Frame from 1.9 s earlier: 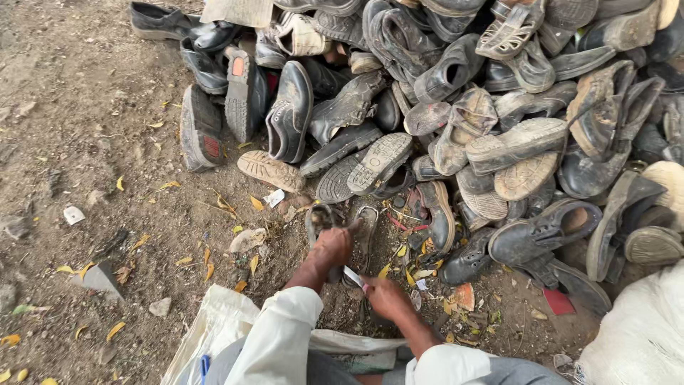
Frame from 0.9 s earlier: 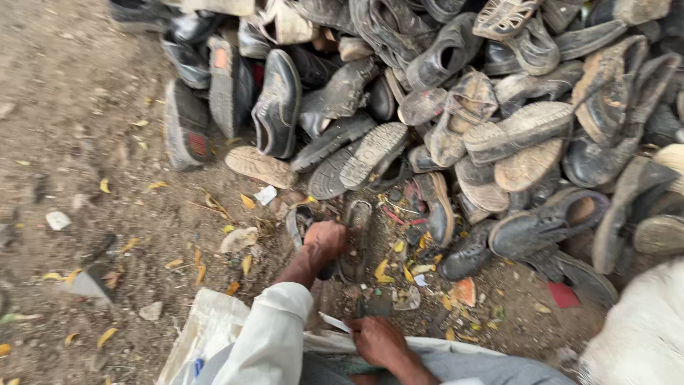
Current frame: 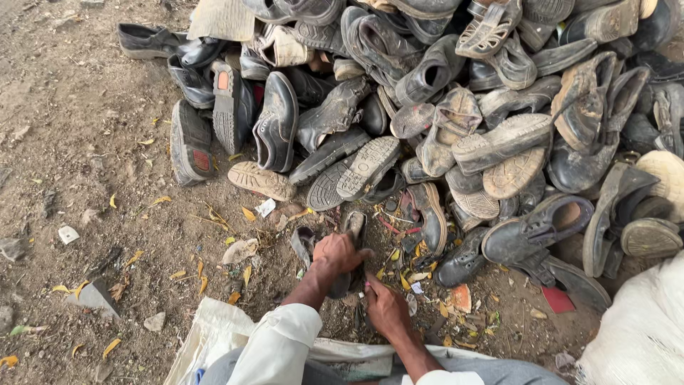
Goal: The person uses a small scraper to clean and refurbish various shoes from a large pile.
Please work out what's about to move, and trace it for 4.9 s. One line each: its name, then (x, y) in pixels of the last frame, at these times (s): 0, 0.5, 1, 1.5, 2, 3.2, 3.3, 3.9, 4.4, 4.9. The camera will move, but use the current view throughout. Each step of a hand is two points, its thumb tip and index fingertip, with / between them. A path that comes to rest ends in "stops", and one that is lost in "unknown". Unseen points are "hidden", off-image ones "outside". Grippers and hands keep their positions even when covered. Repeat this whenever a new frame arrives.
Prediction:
knife with pink handle: (366, 278) (379, 268) (376, 267) (450, 284) (417, 265) (401, 265) (400, 264) (387, 267) stops
dark shoe upper: (311, 249) (264, 278) hidden hidden hidden hidden hidden hidden hidden hidden
dark worn shoe sole: (353, 244) (353, 244) (353, 244) (351, 249) (329, 240) hidden hidden hidden hidden hidden
black shoe with dusty pale sole: (368, 168) (368, 168) (368, 168) (368, 168) (368, 168) (349, 229) (335, 236) (334, 246) (339, 249) (341, 247)
left hand: (363, 248)/(347, 253) (275, 241)/(276, 241) (166, 346)/(158, 351) (354, 288)/(354, 263) (298, 236)/(306, 235) (319, 247)/(321, 239) (304, 248)/(310, 248) (340, 264)/(321, 250) (333, 269)/(322, 250) (343, 248)/(325, 239)
right hand: (369, 287)/(369, 272) (378, 282)/(382, 265) (368, 279)/(375, 276) (442, 300)/(445, 295) (407, 281)/(406, 278) (397, 280)/(392, 281) (399, 282)/(394, 282) (391, 283)/(388, 281) stops

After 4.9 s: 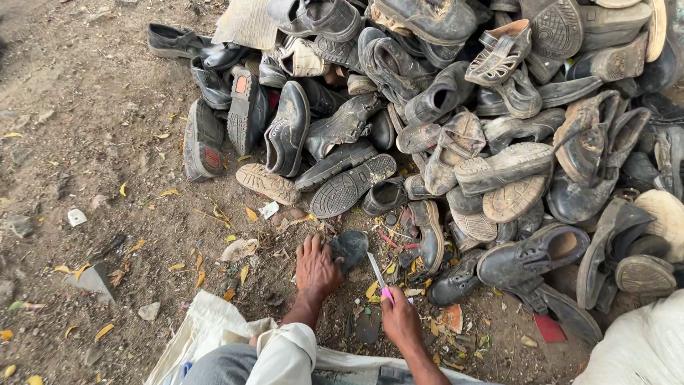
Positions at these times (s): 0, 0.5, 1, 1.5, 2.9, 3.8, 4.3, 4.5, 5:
knife with pink handle: (382, 282) (377, 247) (387, 272) (383, 297) (388, 292) (385, 293) stops
left hand: (342, 256)/(326, 245) (346, 259)/(332, 255) (351, 241)/(341, 221) (361, 244)/(351, 242) (361, 240)/(352, 242) (360, 246)/(353, 246) stops
right hand: (384, 296)/(385, 293) (383, 256)/(384, 246) (392, 290)/(392, 276) (389, 310)/(388, 300) (396, 301)/(391, 292) (396, 300)/(392, 296) (389, 309)/(386, 300) (389, 300)/(385, 293) (390, 306)/(387, 299)

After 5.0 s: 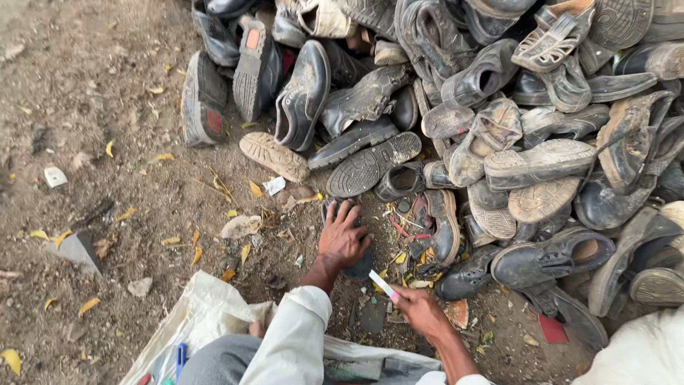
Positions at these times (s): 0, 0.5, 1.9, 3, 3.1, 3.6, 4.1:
knife with pink handle: (388, 289) (387, 294) (382, 266) (374, 273) (372, 273) (366, 287) (363, 279)
black shoe with dusty pale sole: (348, 241) (348, 241) (331, 243) stops
left hand: (371, 239)/(364, 234) (372, 239)/(364, 234) (361, 237)/(342, 218) (362, 232)/(348, 228) (359, 229)/(347, 227) (359, 230)/(344, 225) (354, 226)/(342, 226)
right hand: (396, 299)/(391, 290) (395, 306)/(388, 296) (386, 272)/(384, 261) (373, 282)/(376, 269) (375, 286)/(374, 276) (366, 293)/(369, 281) (368, 294)/(370, 277)

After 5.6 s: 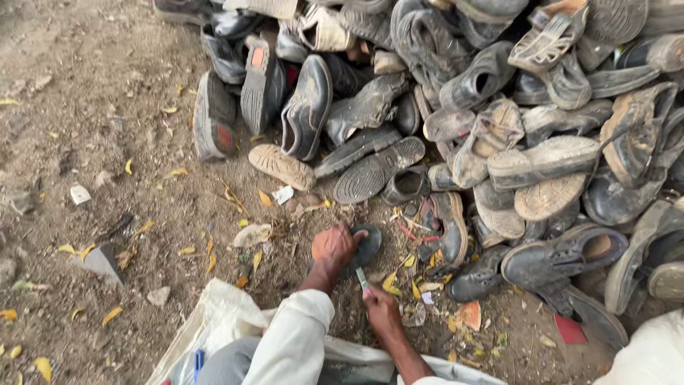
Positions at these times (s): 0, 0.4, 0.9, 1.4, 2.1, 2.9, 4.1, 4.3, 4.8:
knife with pink handle: (363, 284) (359, 285) (357, 286) (360, 298) (352, 299) (367, 303) (353, 303) (351, 320) (373, 302)
left hand: (368, 230)/(345, 233) (365, 227)/(342, 231) (363, 225)/(338, 233) (365, 221)/(344, 233) (362, 219)/(342, 234) (373, 243)/(352, 216) (357, 228)/(352, 215) (358, 228)/(352, 216) (346, 220)/(344, 214)
right hand: (364, 288)/(365, 277) (362, 297)/(361, 286) (359, 294)/(356, 284) (362, 313)/(359, 302) (356, 313)/(357, 299) (371, 314)/(373, 298) (352, 314)/(354, 302) (350, 326)/(353, 318) (372, 312)/(371, 307)

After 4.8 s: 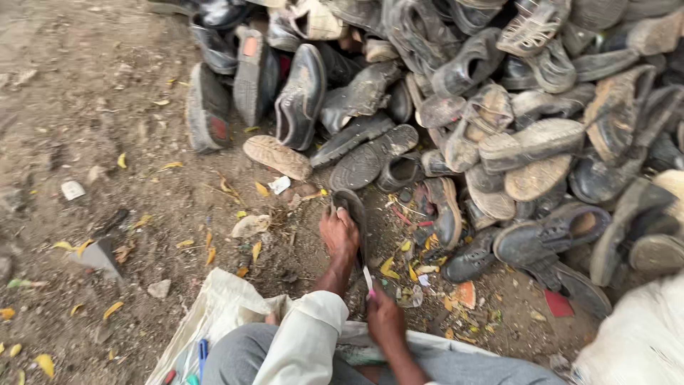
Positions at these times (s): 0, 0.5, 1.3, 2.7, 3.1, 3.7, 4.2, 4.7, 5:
knife with pink handle: (370, 284) (372, 277) (361, 288) (362, 292) (359, 289) (376, 283) (379, 258) (375, 267) (371, 271)
black shoe with dusty pale sole: (348, 229) (342, 227) (341, 228) (344, 225) (344, 225) (340, 227) (330, 224) stops
left hand: (340, 206)/(338, 201) (371, 225)/(363, 222) (365, 216)/(358, 219) (369, 210)/(364, 216) (369, 209)/(363, 219) (373, 256)/(354, 248) (365, 214)/(355, 219) (366, 220)/(354, 224) (363, 217)/(354, 218)
right hand: (370, 294)/(369, 290) (374, 286)/(371, 272) (363, 303)/(367, 288) (361, 294)/(364, 278) (358, 306)/(359, 286) (381, 293)/(381, 282) (380, 267)/(380, 255) (373, 271)/(376, 259) (371, 280)/(375, 266)

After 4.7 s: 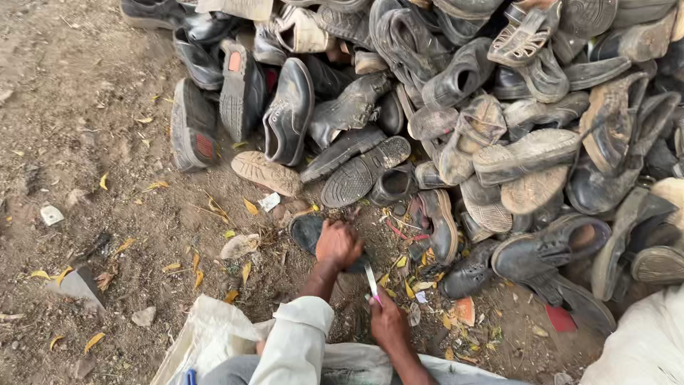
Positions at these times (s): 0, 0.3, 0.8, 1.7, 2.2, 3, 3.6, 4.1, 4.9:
knife with pink handle: (373, 287) (369, 291) (362, 291) (359, 298) (373, 279) (364, 270) (361, 267) (355, 273) (348, 285)
black shoe with dusty pale sole: (328, 242) (326, 239) (328, 238) (328, 243) (324, 273) (326, 273) (325, 272) (326, 272) (327, 265)
left hand: (363, 238)/(350, 242) (360, 234)/(350, 235) (360, 235)/(350, 237) (361, 228)/(352, 238) (361, 257)/(335, 246) (359, 271)/(336, 239) (355, 264)/(336, 238) (354, 258)/(336, 237) (343, 246)/(328, 233)
right hand: (371, 292)/(374, 277) (369, 301)/(373, 285) (359, 301)/(362, 297) (357, 306)/(358, 302) (371, 288)/(371, 271) (365, 280)/(367, 266) (358, 275)/(357, 271) (355, 280)/(355, 270) (346, 292)/(351, 275)

